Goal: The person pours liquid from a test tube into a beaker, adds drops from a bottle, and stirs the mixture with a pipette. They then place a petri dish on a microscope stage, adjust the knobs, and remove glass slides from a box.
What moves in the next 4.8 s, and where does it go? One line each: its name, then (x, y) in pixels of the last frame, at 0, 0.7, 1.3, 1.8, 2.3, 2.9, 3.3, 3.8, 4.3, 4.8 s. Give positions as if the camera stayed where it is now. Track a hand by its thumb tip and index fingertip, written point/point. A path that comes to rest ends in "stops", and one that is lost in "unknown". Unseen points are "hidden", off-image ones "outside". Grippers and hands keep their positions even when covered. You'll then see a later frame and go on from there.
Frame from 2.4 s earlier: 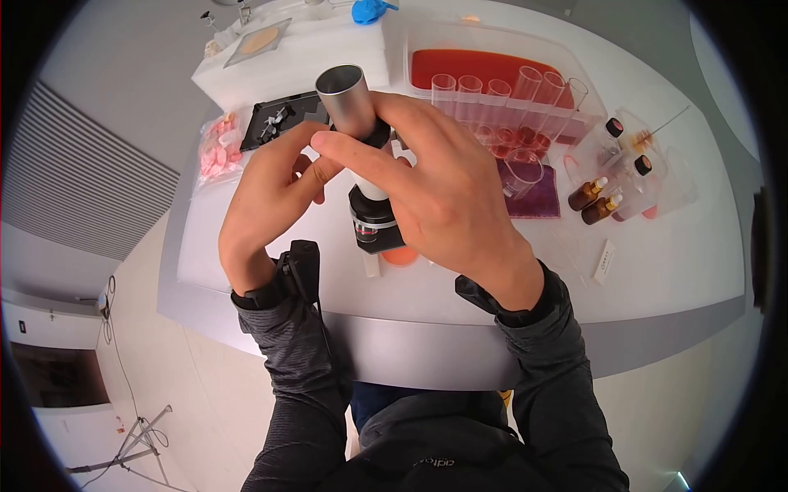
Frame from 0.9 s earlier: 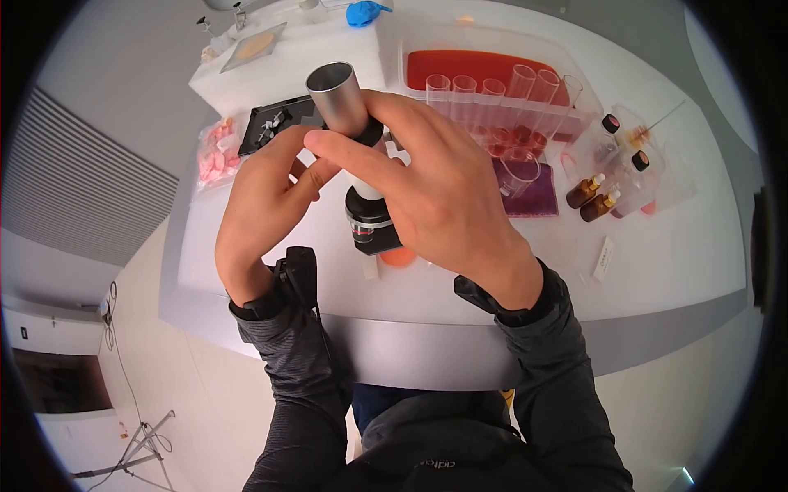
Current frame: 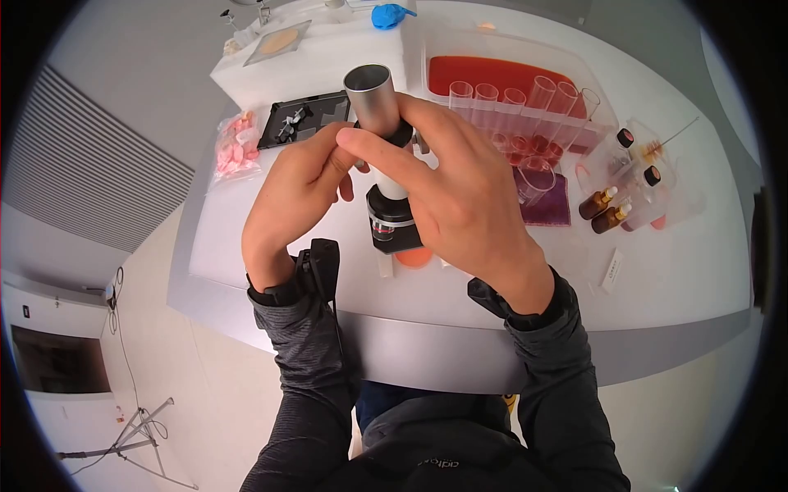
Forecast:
left hand: (358, 148)/(360, 153) (359, 153)/(359, 137) (357, 158)/(355, 135) (347, 154)/(359, 146) (344, 149)/(352, 142) (341, 145)/(349, 135) (349, 153)/(347, 137) (353, 158)/(352, 144) (346, 152)/(352, 141) (346, 151)/(353, 137)
right hand: (414, 164)/(354, 136) (412, 164)/(356, 138) (412, 165)/(358, 139) (403, 177)/(362, 140) (397, 180)/(371, 142) (398, 179)/(372, 142) (400, 181)/(369, 146) (406, 176)/(359, 144) (408, 174)/(362, 145) (402, 180)/(365, 146)

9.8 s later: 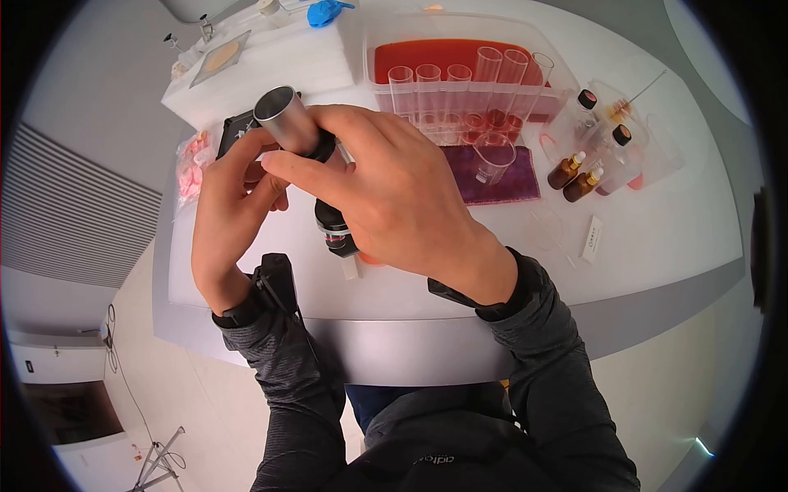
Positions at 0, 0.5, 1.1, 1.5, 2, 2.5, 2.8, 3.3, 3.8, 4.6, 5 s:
left hand: (289, 168)/(286, 142) (289, 168)/(287, 142) (287, 169)/(283, 144) (287, 168)/(290, 143) (288, 166)/(288, 142) (281, 165)/(283, 145) (285, 166)/(283, 142) (291, 169)/(282, 144) (286, 166)/(285, 143) (279, 169)/(283, 143) (273, 165)/(282, 144)

